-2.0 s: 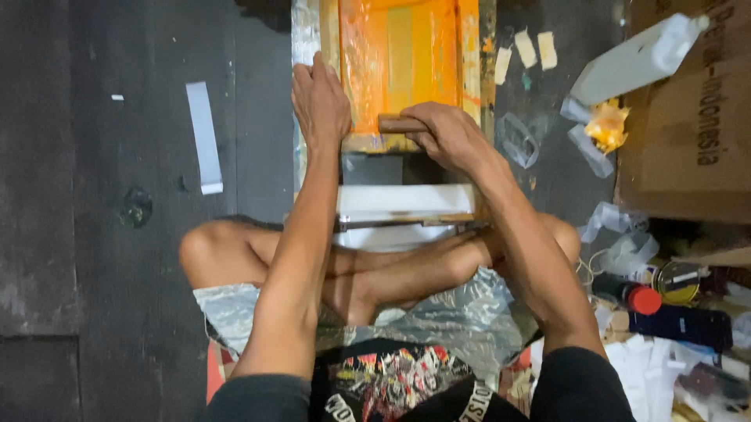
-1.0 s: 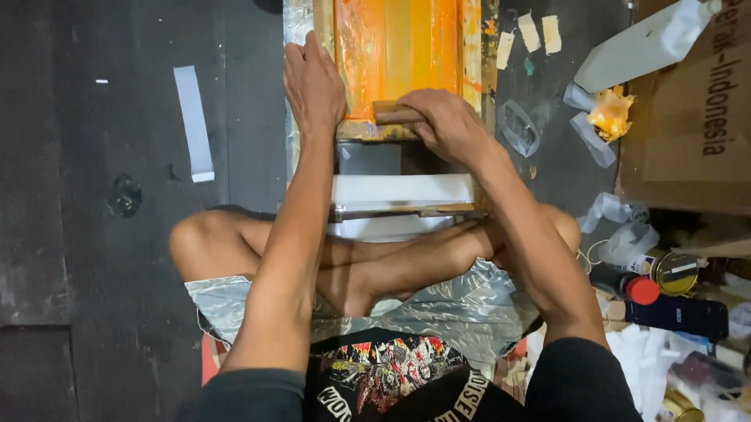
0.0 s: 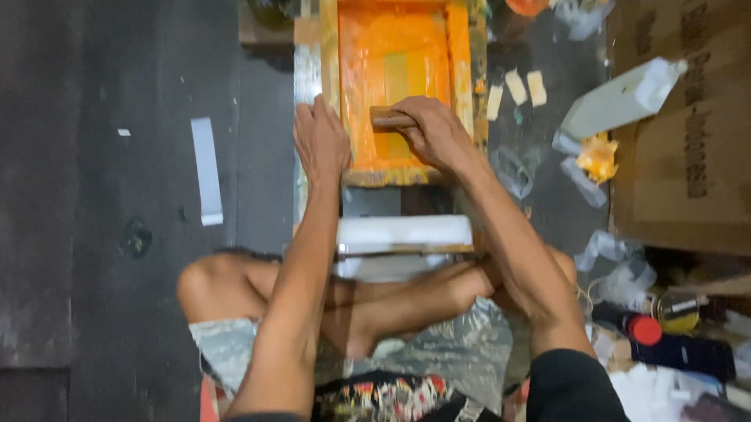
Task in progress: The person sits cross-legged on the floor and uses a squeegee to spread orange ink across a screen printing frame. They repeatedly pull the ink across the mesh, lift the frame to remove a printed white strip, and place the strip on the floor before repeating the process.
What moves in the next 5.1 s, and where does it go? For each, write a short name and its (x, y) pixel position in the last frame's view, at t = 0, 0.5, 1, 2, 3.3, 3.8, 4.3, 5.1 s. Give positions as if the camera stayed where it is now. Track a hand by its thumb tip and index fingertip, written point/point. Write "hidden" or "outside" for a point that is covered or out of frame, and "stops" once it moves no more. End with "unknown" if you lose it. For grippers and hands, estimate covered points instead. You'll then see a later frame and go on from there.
wooden squeegee: (397, 117) (393, 205) (393, 45) (381, 111) (384, 125) (385, 78) (394, 191) (380, 96)
right hand: (403, 115)/(389, 115) (416, 169)/(399, 156) (402, 73)/(385, 69) (415, 116)/(388, 112) (405, 113)/(386, 112) (397, 97)/(384, 97) (412, 170)/(396, 157) (399, 105)/(384, 107)

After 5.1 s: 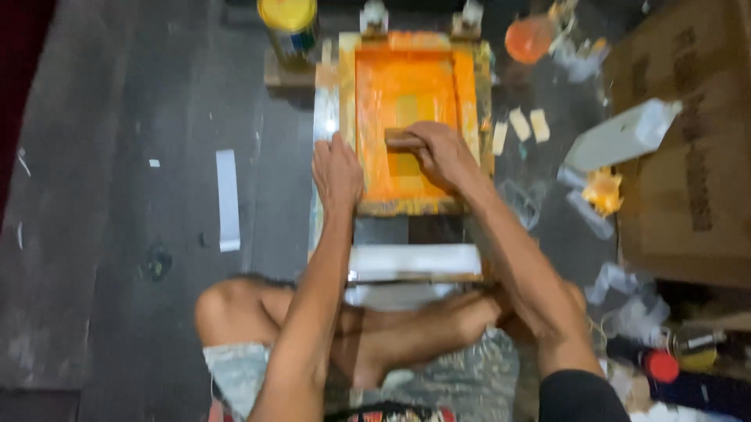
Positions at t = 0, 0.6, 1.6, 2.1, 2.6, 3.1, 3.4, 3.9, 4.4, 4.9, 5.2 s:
wooden squeegee: (408, 138) (449, 152) (461, 160) stops
wooden screen printing frame with orange ink: (407, 122) (407, 122) (407, 122) (420, 114) (427, 101) (430, 96) (428, 98) (414, 123) (407, 122) stops
white strip: hidden hidden hidden (413, 187) (413, 187) (411, 175) (414, 178) (455, 296) (366, 281) (186, 201) (220, 193)
left hand: (345, 145)/(340, 137) (342, 141)/(336, 129) (363, 212)/(334, 172) (355, 155)/(327, 120) (356, 121)/(338, 105) (357, 114)/(339, 100) (358, 118)/(339, 90) (362, 194)/(336, 157) (313, 195)/(317, 184) (211, 209)/(223, 213) (228, 204)/(231, 206)
right hand: (414, 141)/(400, 143) (449, 168)/(457, 149) (434, 231)/(433, 223) (419, 229)/(414, 219) (417, 221)/(412, 212) (411, 214)/(413, 199) (413, 213)/(410, 211) (504, 233)/(497, 223) (428, 220)/(421, 209) (238, 238)/(235, 213) (244, 200)/(245, 201)

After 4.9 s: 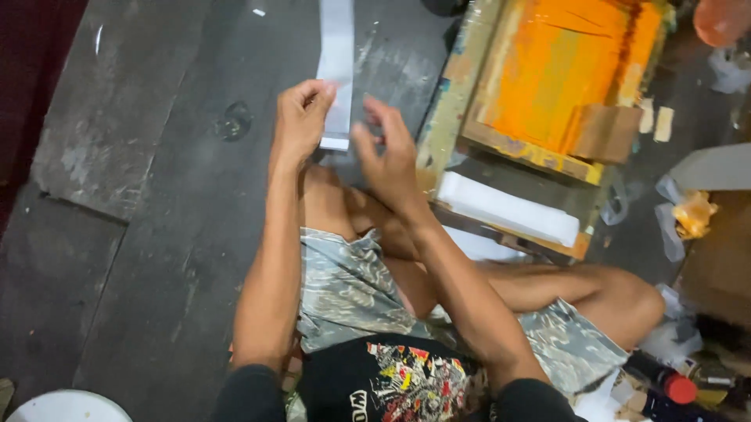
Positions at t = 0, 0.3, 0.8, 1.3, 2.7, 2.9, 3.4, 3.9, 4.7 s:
wooden screen printing frame with orange ink: (561, 76) (561, 76) (561, 76) (561, 76) (561, 76) (561, 76) (561, 76) (561, 76) (546, 90)
white strip: (337, 64) (328, 77) (325, 78) (323, 78) (344, 83) stops
white strip: hidden hidden hidden hidden (501, 199) (494, 197) (505, 201) (586, 160) (544, 206)
left hand: (332, 88)/(338, 99) (319, 95)/(319, 99) (308, 97)/(308, 90) (312, 101)/(315, 104) (459, 188)/(466, 162) (451, 178)/(452, 170) (475, 180)/(473, 177) (530, 189)/(525, 172) (456, 132)/(463, 112)
right hand: (359, 129)/(363, 102) (339, 96)/(337, 99) (336, 101)/(334, 100) (331, 96)/(329, 90) (540, 206)/(545, 195) (523, 208)/(536, 195) (523, 208)/(537, 195) (557, 174)/(550, 170) (559, 213)/(548, 205)

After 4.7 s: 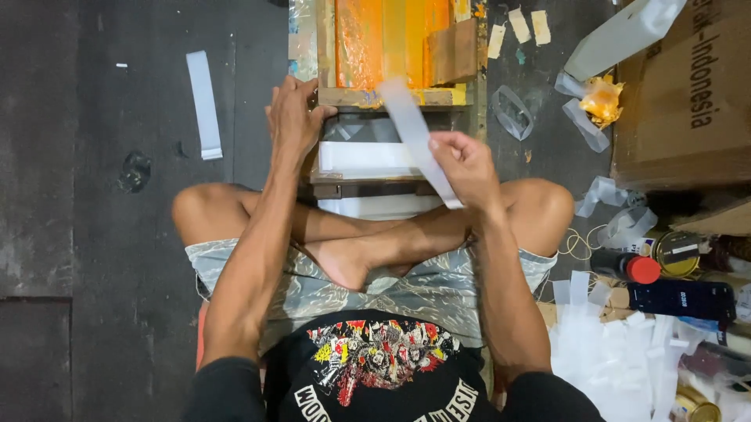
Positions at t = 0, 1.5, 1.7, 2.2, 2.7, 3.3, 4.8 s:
wooden screen printing frame with orange ink: (395, 35) outside outside outside outside outside outside
white strip: (419, 143) (397, 54) (396, 51) stops
left hand: (329, 106)/(328, 86) outside outside outside outside outside outside
right hand: (434, 144)/(428, 141) (398, 111)/(397, 100) (395, 109)/(395, 101) (397, 109)/(393, 96) (397, 109)/(392, 96) (396, 108)/(392, 93) (392, 111)/(399, 91)

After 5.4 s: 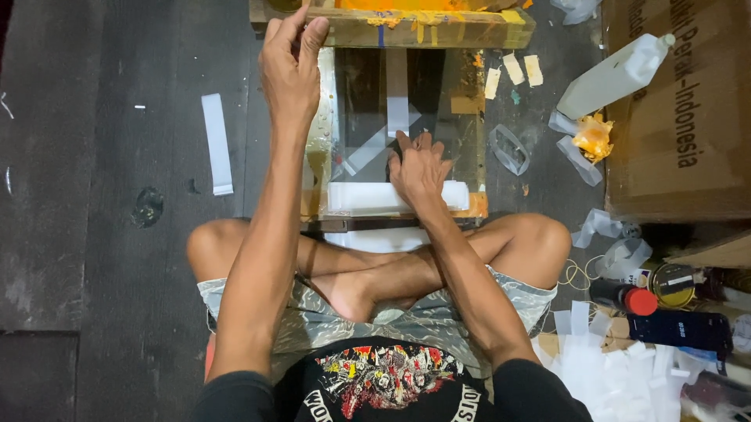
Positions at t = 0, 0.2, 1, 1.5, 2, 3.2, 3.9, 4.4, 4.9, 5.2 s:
wooden squeegee: outside outside outside (456, 102) (415, 51) (406, 117) (401, 81) (403, 128) (399, 37) (397, 61)
wooden screen printing frame with orange ink: (413, 19) (413, 17) (400, 62) (396, 57) stops
left hand: (320, 23)/outside (320, 24)/(311, 5) (338, 146)/(331, 133) (352, 84)/(325, 82) (337, 77)/(330, 74) (335, 88)/(328, 81) stops
right hand: (395, 153)/(400, 133) (397, 156)/(403, 130) (415, 172)/(413, 161) (447, 124)/(476, 112) (420, 73)/(420, 46) (420, 125)/(403, 113) (411, 85)/(401, 77) (412, 136)/(406, 121) (401, 48)/(397, 40) (404, 73)/(394, 65)

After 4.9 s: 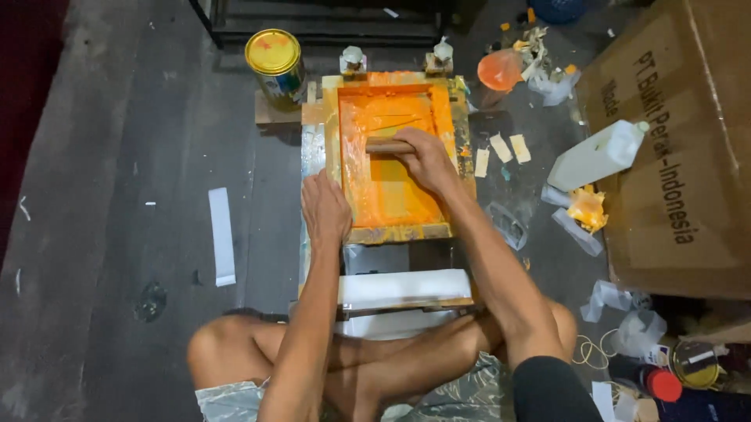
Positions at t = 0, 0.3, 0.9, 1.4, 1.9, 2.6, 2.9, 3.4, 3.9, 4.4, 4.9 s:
wooden squeegee: (391, 145) (390, 169) (404, 225) (387, 141) (398, 215) (394, 151) (392, 145) (401, 222) (394, 157) (391, 176) (397, 221)
right hand: (393, 149)/(389, 143) (397, 172)/(388, 166) (415, 224)/(402, 219) (397, 141)/(386, 136) (414, 218)/(400, 204) (403, 154)/(392, 144) (400, 149)/(391, 140) (420, 226)/(402, 210) (407, 158)/(392, 151) (400, 179)/(389, 170) (414, 226)/(396, 210)

